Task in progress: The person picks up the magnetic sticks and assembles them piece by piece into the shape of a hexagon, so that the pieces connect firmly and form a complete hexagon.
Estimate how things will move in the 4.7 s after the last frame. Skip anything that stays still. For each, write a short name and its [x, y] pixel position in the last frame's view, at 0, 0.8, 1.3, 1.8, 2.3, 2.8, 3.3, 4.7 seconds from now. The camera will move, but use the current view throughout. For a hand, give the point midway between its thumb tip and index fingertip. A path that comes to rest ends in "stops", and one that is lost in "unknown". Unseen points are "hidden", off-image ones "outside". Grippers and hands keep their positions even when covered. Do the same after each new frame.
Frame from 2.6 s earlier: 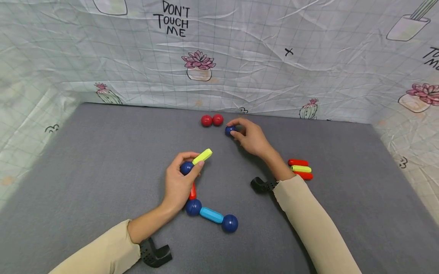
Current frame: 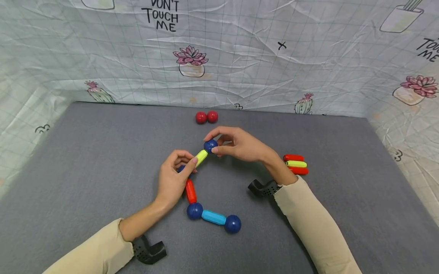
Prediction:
magnetic stick and ball assembly: [191, 192] [194, 201] stops
dark blue magnetic ball: [211, 146] [203, 152] stops
right hand: [208, 146] [202, 151] [231, 147] [262, 149] [286, 168] [297, 175] [297, 175] [287, 175]

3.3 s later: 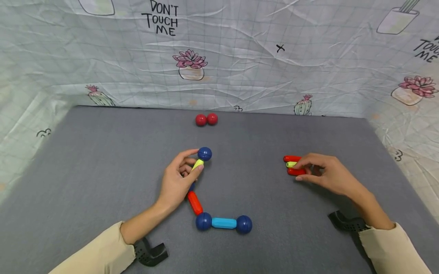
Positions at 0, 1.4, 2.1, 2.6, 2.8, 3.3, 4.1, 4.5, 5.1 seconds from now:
red magnetic stick: [297, 172] [290, 174] [256, 155] [239, 147] [234, 147] [224, 149] [214, 149] [211, 148] [210, 148]
right hand: [297, 176] [287, 176] [253, 158] [235, 150] [230, 150] [218, 152] [209, 153] [205, 128] [207, 119]

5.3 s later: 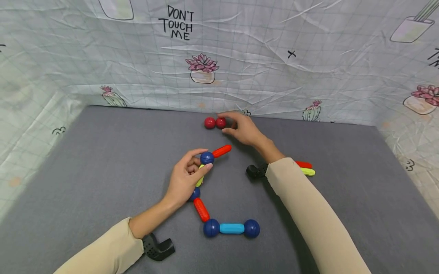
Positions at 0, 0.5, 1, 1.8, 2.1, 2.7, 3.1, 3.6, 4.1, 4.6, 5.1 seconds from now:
magnetic stick and ball assembly: [202, 209] [202, 209] [202, 209] [202, 210] [202, 210] [203, 216] [202, 225] [203, 229] stops
dark blue magnetic ball: [207, 158] [207, 158] [208, 158] [208, 158] [209, 159] [202, 164] [198, 170] [197, 174] stops
red magnetic ball: [221, 123] [224, 130] [235, 128] [240, 147] [239, 148] [237, 153] [232, 158] [230, 160] stops
red magnetic stick: [222, 151] [222, 151] [223, 152] [223, 152] [224, 153] [220, 158] [215, 164] [213, 167] stops
left hand: [208, 159] [209, 159] [209, 159] [209, 159] [209, 159] [208, 161] [212, 165] [215, 168] stops
right hand: [219, 124] [220, 131] [231, 130] [238, 149] [237, 149] [234, 153] [229, 158] [226, 160] [258, 156] [293, 166] [305, 176]

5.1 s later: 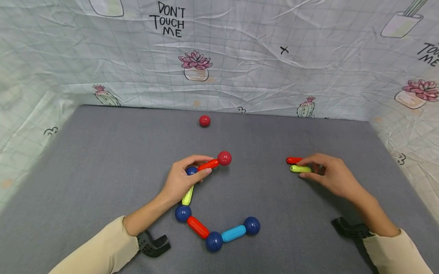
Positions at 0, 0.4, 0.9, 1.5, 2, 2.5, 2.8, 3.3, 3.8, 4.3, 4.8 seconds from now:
magnetic stick and ball assembly: [198, 228] [198, 227] [198, 228] [198, 228] [198, 227] [198, 227] [196, 231] [190, 229] [190, 233] stops
dark blue magnetic ball: [191, 173] [192, 172] [191, 172] [191, 172] [191, 172] [191, 172] [184, 181] [168, 182] [166, 187] stops
red magnetic ball: [224, 158] [224, 158] [225, 158] [224, 159] [224, 158] [222, 157] [209, 156] [190, 153] [186, 155] stops
red magnetic stick: [208, 166] [208, 166] [208, 165] [208, 166] [208, 165] [207, 164] [195, 169] [179, 170] [176, 173] stops
yellow magnetic stick: [300, 169] [300, 168] [284, 159] [261, 158] [249, 157] [239, 157] [226, 153] [206, 151] [204, 154] stops
left hand: [210, 166] [210, 166] [209, 166] [210, 167] [209, 166] [208, 165] [203, 159] [193, 153] stops
right hand: [299, 172] [299, 171] [283, 161] [260, 160] [248, 160] [237, 160] [224, 156] [205, 153] [201, 147] [204, 120] [201, 126]

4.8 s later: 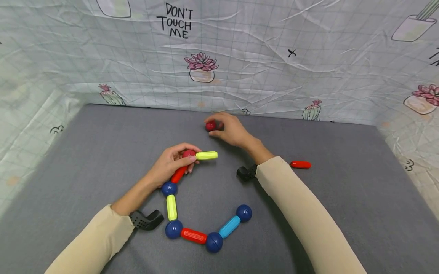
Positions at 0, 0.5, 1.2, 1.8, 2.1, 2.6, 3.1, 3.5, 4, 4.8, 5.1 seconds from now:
red magnetic ball: [211, 126] [222, 130] [229, 149] [227, 159] [225, 160] stops
red magnetic stick: [300, 164] [300, 164] [300, 164] [300, 164] [300, 164] [300, 164] [301, 164] [302, 164] [303, 164] [283, 165] [263, 172]
right hand: [206, 128] [215, 131] [223, 149] [221, 159] [219, 161] [219, 162] [257, 156] [292, 159] [301, 165] [279, 165] [259, 173]

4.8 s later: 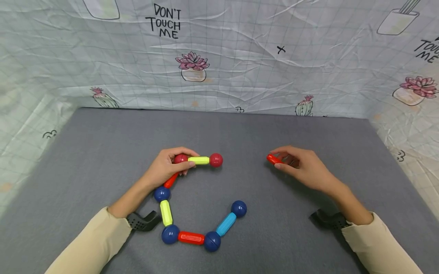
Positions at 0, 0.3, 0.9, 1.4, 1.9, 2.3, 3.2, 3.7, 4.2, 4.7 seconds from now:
magnetic stick and ball assembly: [191, 238] [191, 238] [191, 238] [191, 238] [192, 241] [195, 238] [214, 202] stops
dark blue magnetic ball: [163, 194] [163, 194] [163, 194] [163, 194] [162, 196] [163, 197] [182, 172] stops
red magnetic ball: [181, 161] [181, 161] [181, 160] [182, 161] [186, 165] [185, 163] [200, 143] [199, 148] stops
red magnetic ball: [216, 160] [216, 161] [216, 160] [217, 163] [220, 172] [219, 170] [232, 146] [229, 148] stops
red magnetic stick: [171, 180] [171, 180] [172, 179] [171, 180] [173, 184] [173, 183] [192, 155] [191, 159] stops
yellow magnetic stick: [199, 161] [199, 161] [199, 160] [200, 162] [203, 169] [203, 167] [216, 144] [214, 148] stops
red magnetic stick: [276, 161] [255, 168] [232, 174] [225, 179] [228, 188] [229, 185] [240, 159] stops
left hand: [194, 161] [194, 161] [194, 161] [195, 162] [199, 168] [199, 165] [195, 152] [193, 157] [190, 165] [190, 164]
right hand: [272, 161] [253, 169] [229, 171] [222, 171] [223, 180] [223, 176] [239, 154] [237, 157] [235, 157] [232, 164]

